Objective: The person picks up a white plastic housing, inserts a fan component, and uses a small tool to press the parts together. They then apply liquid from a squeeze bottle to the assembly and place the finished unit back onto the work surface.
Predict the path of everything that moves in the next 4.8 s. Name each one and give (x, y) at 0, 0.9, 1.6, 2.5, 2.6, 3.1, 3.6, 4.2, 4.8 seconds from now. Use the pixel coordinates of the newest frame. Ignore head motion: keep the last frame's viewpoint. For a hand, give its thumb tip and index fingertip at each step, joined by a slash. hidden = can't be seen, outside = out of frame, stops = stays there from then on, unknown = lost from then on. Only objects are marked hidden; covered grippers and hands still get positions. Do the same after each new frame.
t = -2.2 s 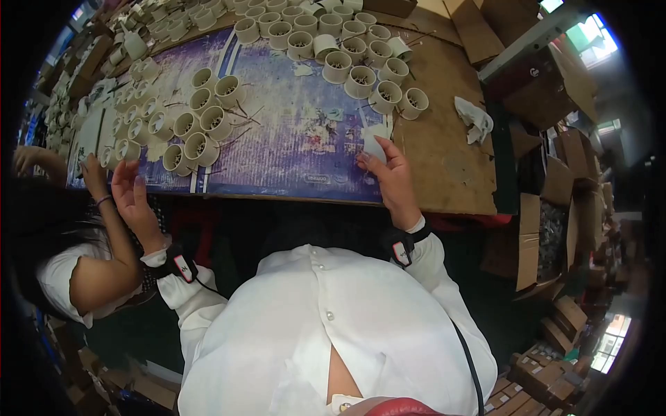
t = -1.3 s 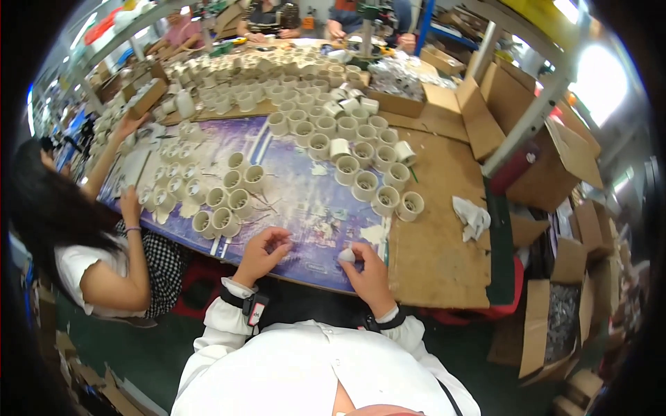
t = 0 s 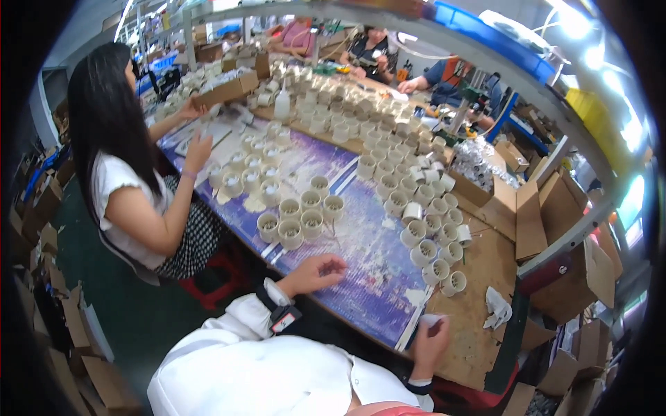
small white squeeze bottle: (430, 320) (447, 325) stops
white plastic housing with wires: (412, 212) (412, 212) (412, 208) (394, 242) stops
left hand: (340, 279)/(345, 267) (334, 272)/(341, 266) (406, 212)/(413, 192) (384, 243)/(398, 227) (393, 222)/(400, 207) (392, 197)/(386, 192) (401, 209)/(394, 197) (468, 244)/(475, 229) (447, 223)/(462, 202)
right hand: (420, 321)/(430, 318) (442, 335)/(470, 331) (441, 342)/(456, 339) (439, 343)/(449, 340) (439, 343)/(448, 340) (438, 344)/(445, 341) (437, 343)/(445, 339) (438, 346)/(447, 342) (424, 353)/(433, 351)

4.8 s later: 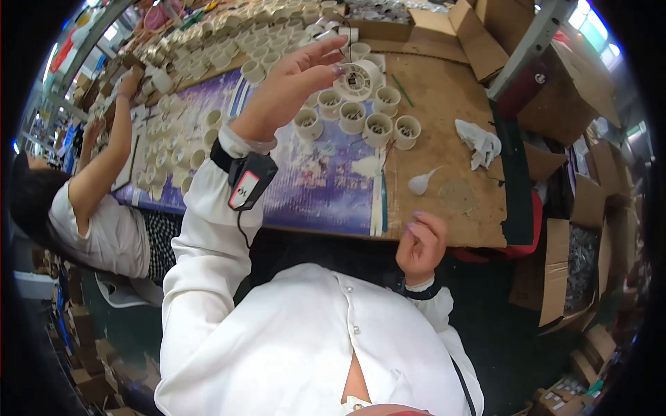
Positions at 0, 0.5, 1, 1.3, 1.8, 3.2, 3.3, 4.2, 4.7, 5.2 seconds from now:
white plastic housing with wires: (357, 80) (297, 148) (297, 173) (299, 162) (302, 168) (293, 161) (291, 164) (281, 178) (290, 177) (290, 174)
left hand: (331, 71)/(343, 40) (268, 165)/(288, 119) (237, 171)/(267, 136) (282, 170)/(279, 136) (289, 173)/(293, 140) (274, 167)/(290, 145) (267, 161)/(301, 155) (271, 176)/(287, 154) (282, 181)/(286, 155) (277, 167)/(287, 155)
right hand: (405, 229)/(411, 224) (318, 163)/(340, 122) (300, 165)/(296, 141) (300, 159)/(301, 137) (312, 172)/(310, 145) (317, 151)/(316, 151) (314, 155)/(313, 153) (302, 175)/(303, 169) (313, 174)/(315, 166) (313, 179)/(311, 170)

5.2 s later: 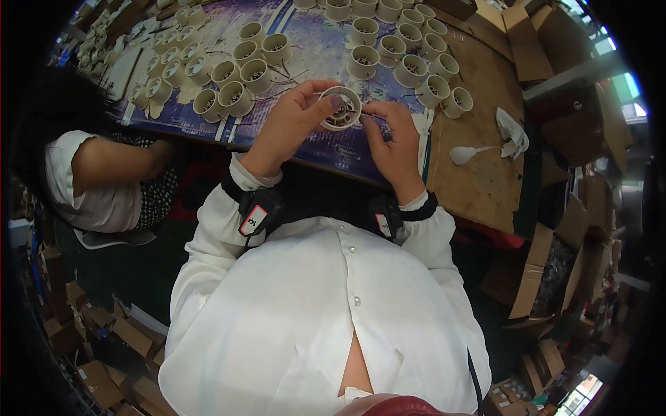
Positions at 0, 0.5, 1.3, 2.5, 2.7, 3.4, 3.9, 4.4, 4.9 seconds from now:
white plastic housing with wires: (339, 108) (344, 114) (356, 98) (353, 103) (353, 101) (332, 106) (315, 132) (318, 132) (316, 123)
left hand: (335, 96)/(340, 86) (343, 115)/(348, 93) (357, 91)/(370, 84) (354, 98)/(372, 82) (353, 98)/(372, 78) (331, 95)/(341, 82) (312, 118)/(324, 111) (325, 141)/(326, 108) (326, 139)/(328, 103)
right hand: (366, 119)/(368, 109) (369, 121)/(370, 117) (381, 116)/(381, 111) (375, 117)/(381, 115) (376, 117)/(381, 114) (361, 115)/(363, 112) (339, 142)/(342, 138) (342, 146)/(343, 142) (342, 141)/(340, 138)

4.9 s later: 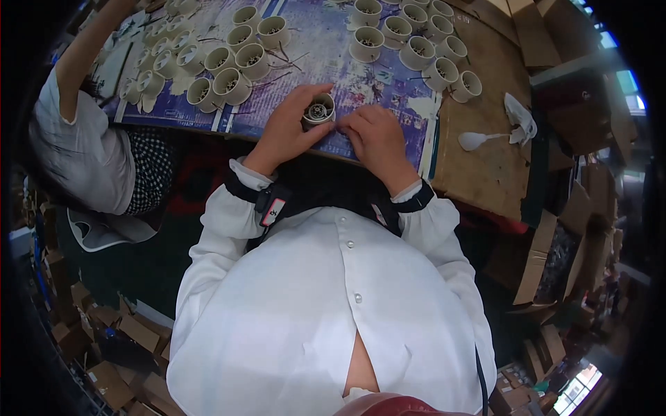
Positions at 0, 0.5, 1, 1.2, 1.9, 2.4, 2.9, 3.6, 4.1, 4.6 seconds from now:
black tweezers: (434, 148) (434, 148) (434, 148) (434, 148) (433, 158) (415, 141) (390, 108) (338, 93) stops
right hand: (346, 129)/(344, 125) (350, 138)/(347, 131) (438, 151)/(448, 139) (437, 152)/(446, 137) (445, 153)/(445, 135) (401, 142)/(396, 120) (391, 122)/(390, 116) (347, 104)/(349, 97) stops

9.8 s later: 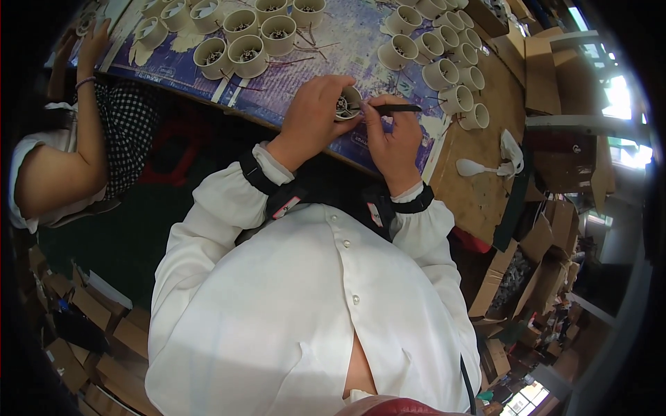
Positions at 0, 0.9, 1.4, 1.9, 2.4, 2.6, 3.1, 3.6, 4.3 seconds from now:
right hand: (366, 108)/(371, 103) (369, 108)/(376, 103) (362, 108)/(370, 104) (366, 109)/(372, 104) (361, 110)/(367, 106) (361, 110)/(366, 106) (362, 108)/(368, 102) (362, 111)/(368, 106) (379, 106)/(385, 102)

